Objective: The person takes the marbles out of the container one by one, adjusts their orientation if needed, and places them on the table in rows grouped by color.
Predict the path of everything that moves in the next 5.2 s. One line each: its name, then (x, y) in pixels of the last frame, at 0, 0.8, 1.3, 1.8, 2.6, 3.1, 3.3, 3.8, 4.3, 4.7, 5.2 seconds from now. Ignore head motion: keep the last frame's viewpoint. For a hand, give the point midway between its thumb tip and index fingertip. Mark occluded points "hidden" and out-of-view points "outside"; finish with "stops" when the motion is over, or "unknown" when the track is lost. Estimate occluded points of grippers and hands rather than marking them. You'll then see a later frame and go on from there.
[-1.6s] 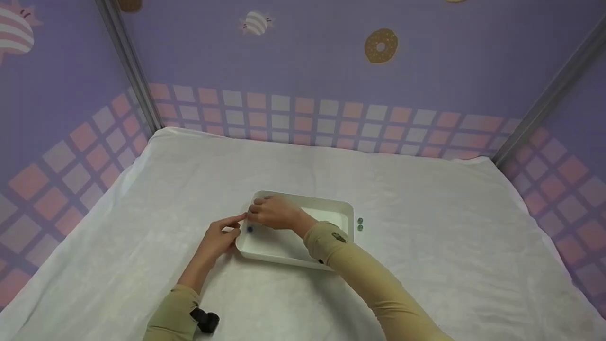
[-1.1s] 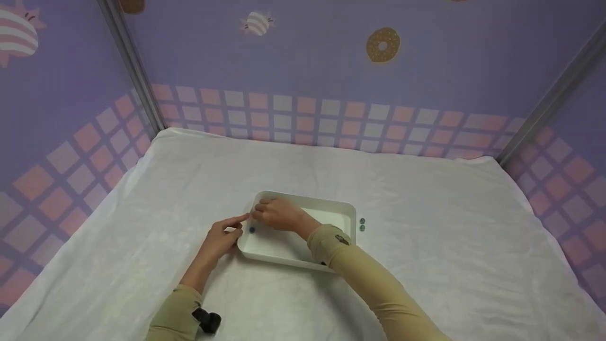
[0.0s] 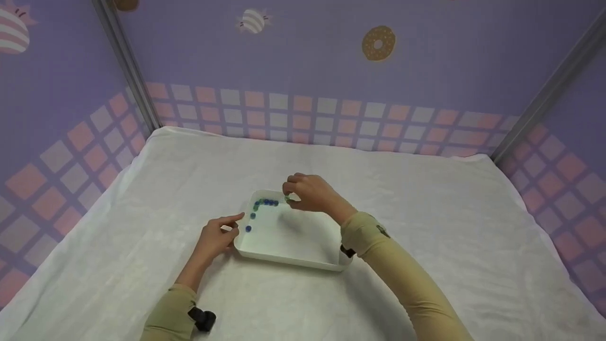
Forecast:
green glass marble: (287, 198) (330, 188) (350, 200) (358, 217) (360, 230) stops
right hand: (283, 195) (326, 184) (348, 197) (355, 214) (356, 229) stops

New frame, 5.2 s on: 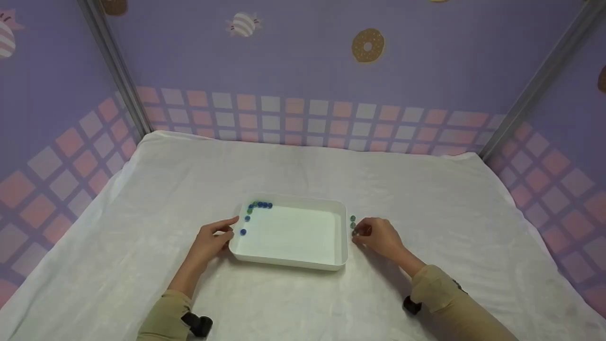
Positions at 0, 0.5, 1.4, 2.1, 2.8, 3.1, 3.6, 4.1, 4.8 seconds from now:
right hand: (351, 232) (354, 235) (370, 221) (352, 202) (314, 178) (303, 173) (281, 173) (260, 192) (253, 199)

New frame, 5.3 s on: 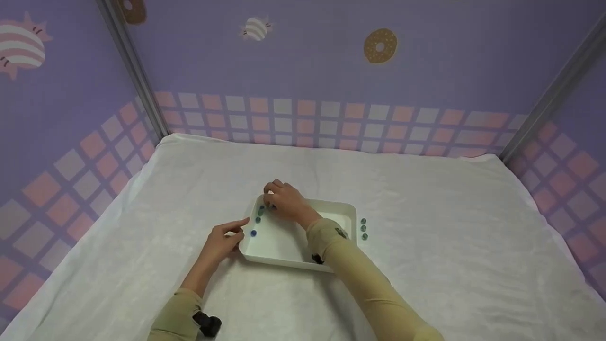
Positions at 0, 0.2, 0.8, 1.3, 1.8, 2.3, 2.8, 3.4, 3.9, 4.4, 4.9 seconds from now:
green glass marble: (267, 205) (267, 205) (269, 205) (273, 197) (281, 195) (311, 191) (343, 192) (366, 205) (374, 217) (372, 229) (369, 239)
right hand: (265, 201) (266, 201) (268, 200) (270, 192) (279, 191) (308, 187) (339, 189) (364, 201) (370, 213) (368, 224) (365, 236)

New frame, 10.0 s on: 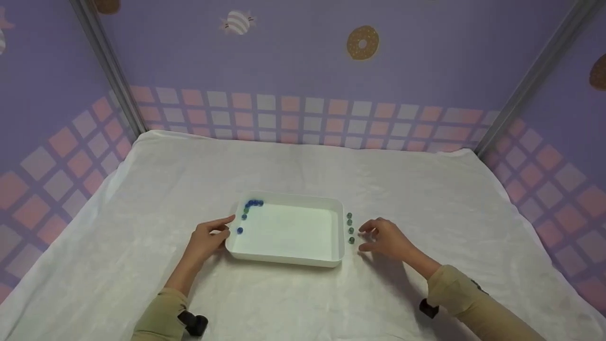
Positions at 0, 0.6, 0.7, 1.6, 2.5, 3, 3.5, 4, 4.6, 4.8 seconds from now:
green glass marble: (246, 210) (246, 210) (246, 210) (246, 210) (246, 210) (246, 210) (246, 210) (250, 210) (257, 209) (258, 207)
right hand: (355, 236) (360, 220) (359, 218) (316, 186) (261, 187) (252, 199) (247, 208) (248, 207) (255, 205) (257, 203)

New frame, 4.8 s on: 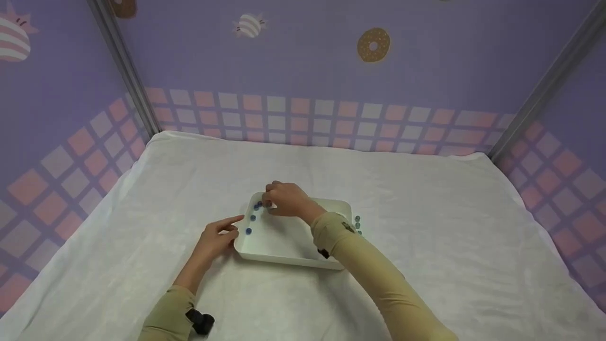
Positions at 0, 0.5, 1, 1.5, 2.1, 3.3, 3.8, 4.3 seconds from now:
green glass marble: (266, 207) (276, 188) (314, 186) (341, 197) (357, 214) (362, 245) (360, 251) (359, 253)
right hand: (265, 203) (272, 186) (310, 184) (337, 193) (353, 210) (359, 241) (356, 248) (356, 251)

